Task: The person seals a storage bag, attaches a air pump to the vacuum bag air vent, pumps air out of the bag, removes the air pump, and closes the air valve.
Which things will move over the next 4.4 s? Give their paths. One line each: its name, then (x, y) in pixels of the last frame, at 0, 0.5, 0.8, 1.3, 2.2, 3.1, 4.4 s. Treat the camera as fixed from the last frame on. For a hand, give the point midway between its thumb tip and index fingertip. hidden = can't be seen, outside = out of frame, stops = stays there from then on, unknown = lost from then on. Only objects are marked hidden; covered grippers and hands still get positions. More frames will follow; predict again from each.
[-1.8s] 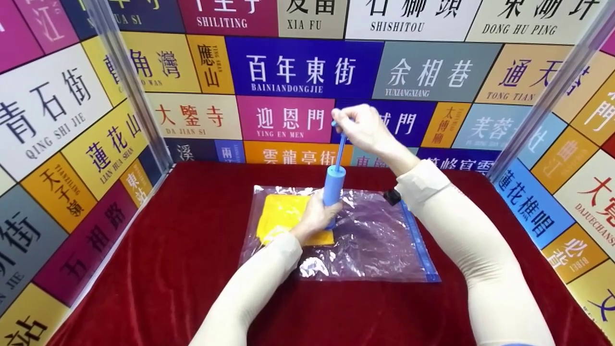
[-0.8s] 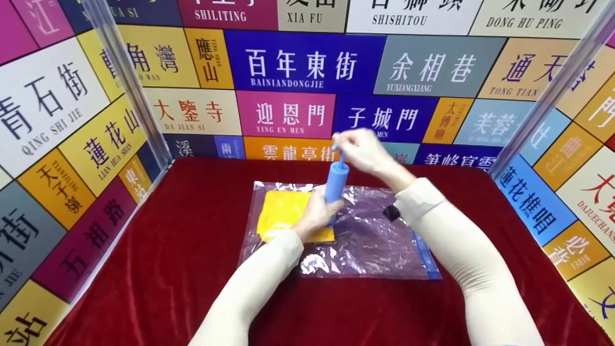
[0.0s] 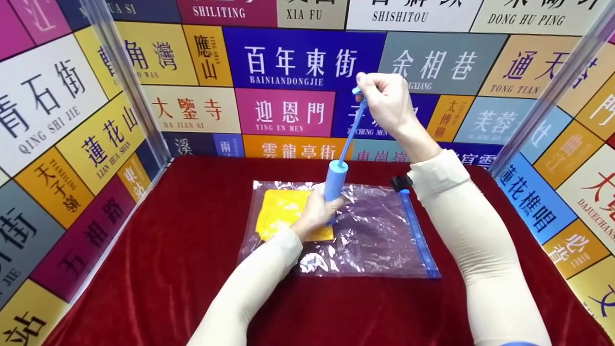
right hand: (365, 87) (350, 107) (340, 134) (334, 152) (355, 92) (343, 121) (362, 87)

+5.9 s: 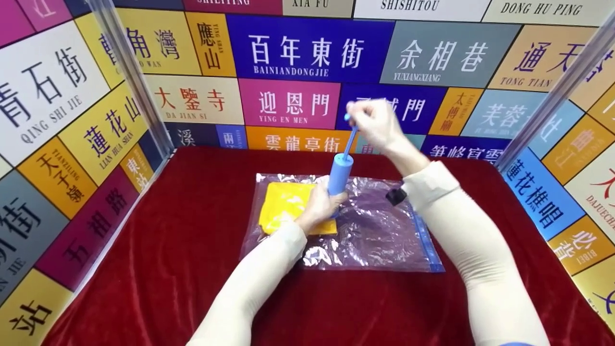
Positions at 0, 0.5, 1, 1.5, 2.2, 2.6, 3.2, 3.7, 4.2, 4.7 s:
right hand: (355, 113) (370, 83) (355, 101) (346, 140) (370, 90) (368, 78) (351, 120) (343, 142) (375, 79) (369, 84)

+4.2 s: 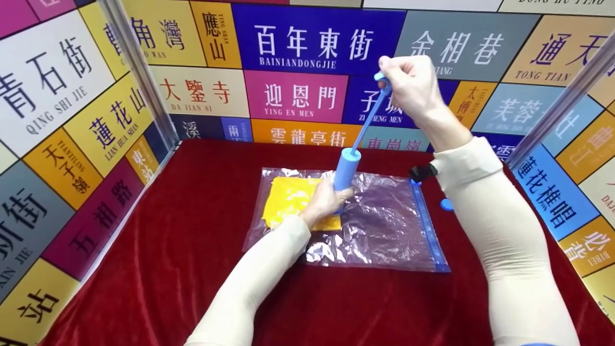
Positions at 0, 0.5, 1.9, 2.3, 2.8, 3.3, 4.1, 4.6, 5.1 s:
right hand: (384, 71) (378, 77) (379, 81) (380, 82) (355, 131) (366, 103) (373, 102) (356, 126) (366, 95)

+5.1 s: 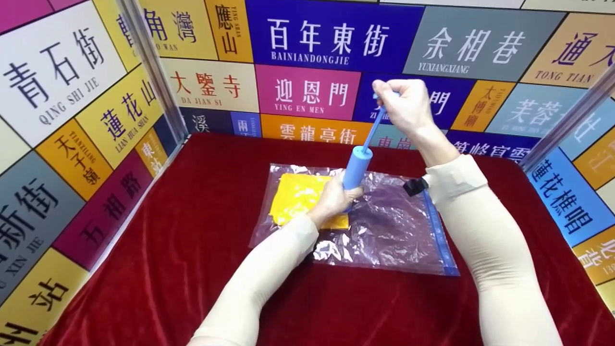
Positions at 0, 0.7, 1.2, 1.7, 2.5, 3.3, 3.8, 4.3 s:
left hand: (365, 180) (364, 180) (363, 181) (363, 180) (364, 182) (362, 184) (362, 182) (347, 190)
right hand: (381, 93) (377, 97) (370, 100) (363, 115) (391, 73) (358, 134) (355, 158) (354, 166)

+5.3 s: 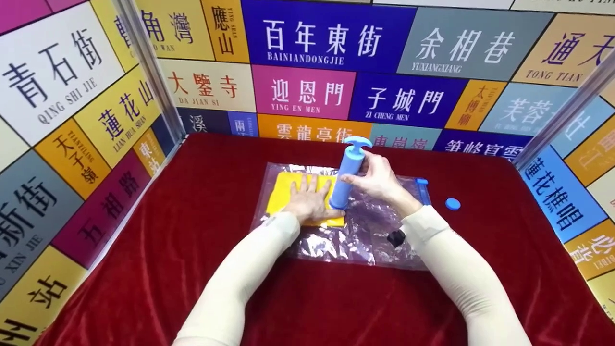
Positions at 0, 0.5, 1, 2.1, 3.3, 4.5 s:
right hand: (350, 165) (351, 166) (347, 161) (352, 158) (356, 151) (355, 162)

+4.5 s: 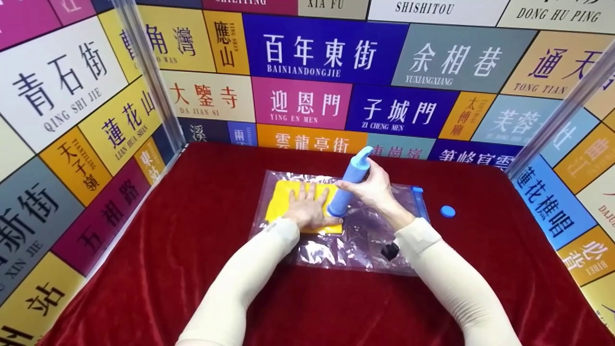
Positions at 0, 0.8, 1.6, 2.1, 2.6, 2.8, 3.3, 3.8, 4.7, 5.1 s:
blue hand air pump: (349, 185) (347, 183) (345, 183) (348, 183) (346, 182) (345, 182) (344, 184) (342, 180) (373, 168) (390, 165)
right hand: (352, 170) (350, 166) (347, 170) (354, 166) (351, 167) (349, 168) (348, 167) (349, 160) (379, 150) (396, 147)

